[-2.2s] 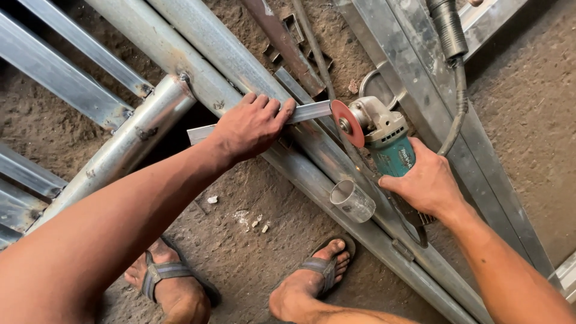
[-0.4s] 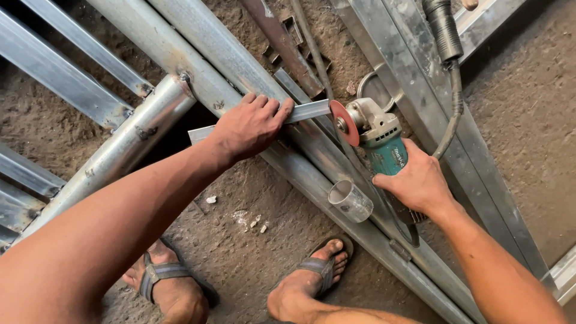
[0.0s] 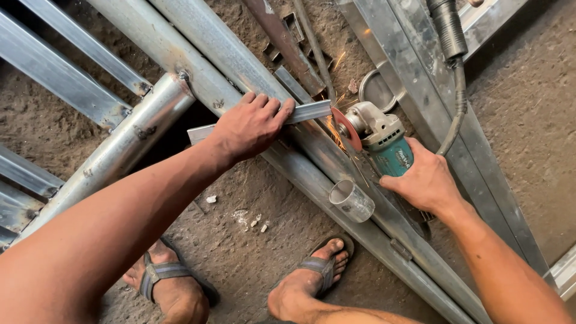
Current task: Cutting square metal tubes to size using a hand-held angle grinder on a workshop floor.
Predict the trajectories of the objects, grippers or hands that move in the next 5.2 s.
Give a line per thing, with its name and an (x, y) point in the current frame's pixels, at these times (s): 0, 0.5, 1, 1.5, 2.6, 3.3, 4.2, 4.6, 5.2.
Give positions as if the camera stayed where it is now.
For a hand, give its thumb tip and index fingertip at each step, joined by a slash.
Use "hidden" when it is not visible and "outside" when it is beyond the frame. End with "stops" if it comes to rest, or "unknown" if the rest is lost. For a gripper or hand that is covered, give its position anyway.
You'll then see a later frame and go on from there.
teal angle grinder with red disc: (387, 148) (386, 147) (385, 147) (389, 147) (400, 149) (406, 150) (388, 147) stops
short square metal tube: (260, 122) (258, 122) (258, 121) (256, 119) (272, 163) (256, 122) (250, 101) stops
left hand: (275, 117)/(290, 96) (274, 119)/(289, 96) (273, 118)/(287, 97) (286, 123)/(284, 100) (279, 183)/(279, 149) (284, 128)/(264, 118) (279, 107)/(280, 91) stops
right hand: (373, 179)/(394, 146) (370, 177)/(392, 143) (369, 175)/(390, 143) (373, 177)/(391, 157) (393, 184)/(404, 171) (397, 183)/(408, 159) (370, 178)/(392, 148) stops

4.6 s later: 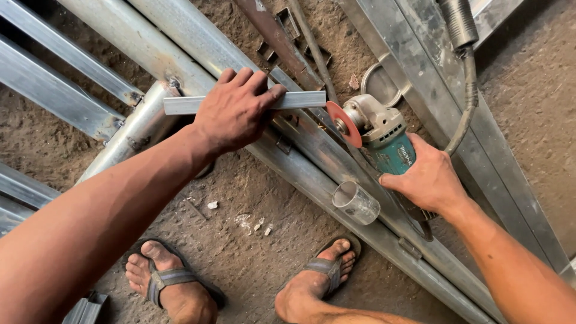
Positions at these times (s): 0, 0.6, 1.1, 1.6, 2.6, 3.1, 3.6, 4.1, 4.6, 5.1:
teal angle grinder with red disc: (389, 144) (388, 145) (389, 141) (392, 140) (391, 141) (391, 141) (394, 138) (394, 137) (393, 135) (390, 132)
right hand: (371, 179)/(394, 144) (369, 179)/(391, 145) (377, 178)/(396, 147) (391, 177)/(400, 150) (392, 179)/(399, 146) (392, 180)/(399, 147) (394, 178)/(401, 150) (395, 176)/(402, 145) (394, 175)/(403, 149) (388, 173)/(401, 149)

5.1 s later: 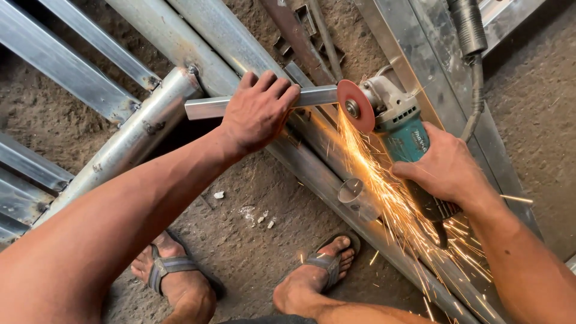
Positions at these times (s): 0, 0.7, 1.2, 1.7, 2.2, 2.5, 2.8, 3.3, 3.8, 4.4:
teal angle grinder with red disc: (402, 133) (399, 131) (394, 133) (397, 134) (390, 131) (390, 130) (390, 129) (391, 130) (388, 131) (387, 126)
left hand: (294, 102)/(288, 92) (290, 102)/(290, 89) (288, 102)/(294, 89) (287, 107)/(291, 91) (287, 102)/(290, 90) (287, 102)/(291, 90) (286, 107)/(290, 91) (288, 106)/(292, 93) (288, 107)/(293, 94) (287, 111)/(295, 94)
right hand: (399, 172)/(411, 150) (394, 169)/(405, 154) (375, 167)/(394, 154) (377, 164)/(396, 151) (371, 164)/(394, 145) (372, 165)/(394, 145) (372, 163)/(395, 147) (370, 160)/(393, 147) (364, 160)/(390, 150) (359, 158)/(381, 151)

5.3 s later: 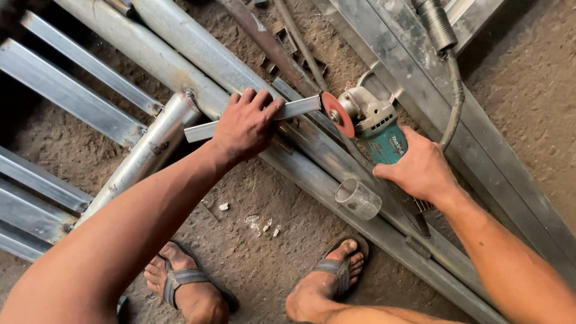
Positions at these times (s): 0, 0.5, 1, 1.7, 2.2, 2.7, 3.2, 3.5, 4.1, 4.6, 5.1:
short square metal tube: (254, 118) (253, 119) (254, 119) (256, 126) (272, 139) stops
left hand: (276, 122)/(278, 102) (279, 121)/(277, 103) (280, 123)/(280, 103) (276, 123)/(273, 111) (287, 140)/(282, 120) (288, 139)/(283, 118) stops
right hand: (368, 168)/(389, 144) (366, 170)/(387, 146) (362, 170)/(388, 151) (367, 171)/(390, 150) (361, 169)/(387, 152) (359, 172)/(381, 154) (360, 166)/(385, 152) stops

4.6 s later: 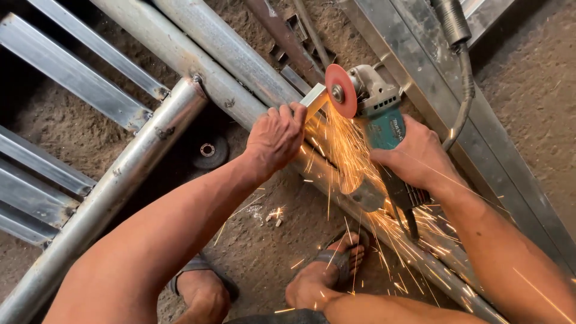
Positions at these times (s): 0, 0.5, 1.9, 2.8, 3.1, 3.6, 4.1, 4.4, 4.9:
teal angle grinder with red disc: (383, 123) (384, 125) (389, 135) (384, 134) stops
short square metal tube: (282, 127) (282, 128) (258, 120) stops
left hand: (296, 126)/(292, 106) (298, 126)/(293, 106) (282, 116)/(281, 103) (283, 115)/(282, 106) (285, 115)/(283, 104) (283, 116)/(281, 105) (288, 123)/(281, 104) stops
right hand: (365, 154)/(390, 143) (368, 156)/(391, 142) (370, 162)/(392, 134) (373, 163)/(391, 138) (368, 163)/(391, 141) stops

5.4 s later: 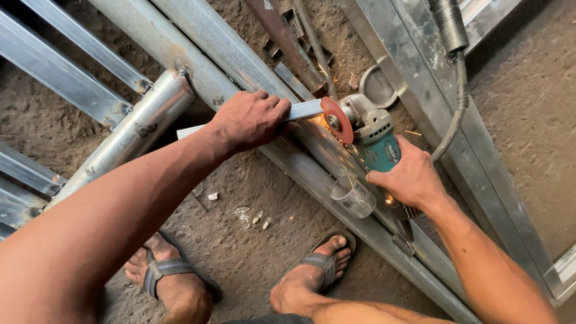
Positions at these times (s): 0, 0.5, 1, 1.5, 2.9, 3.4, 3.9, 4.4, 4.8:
right hand: (362, 174)/(383, 152) (365, 175)/(383, 151) (363, 173)/(383, 147) (362, 174)/(383, 154) (359, 169)/(380, 153) (359, 172)/(379, 155) (357, 171)/(382, 157) (369, 176)/(386, 153) (371, 184)/(389, 154)

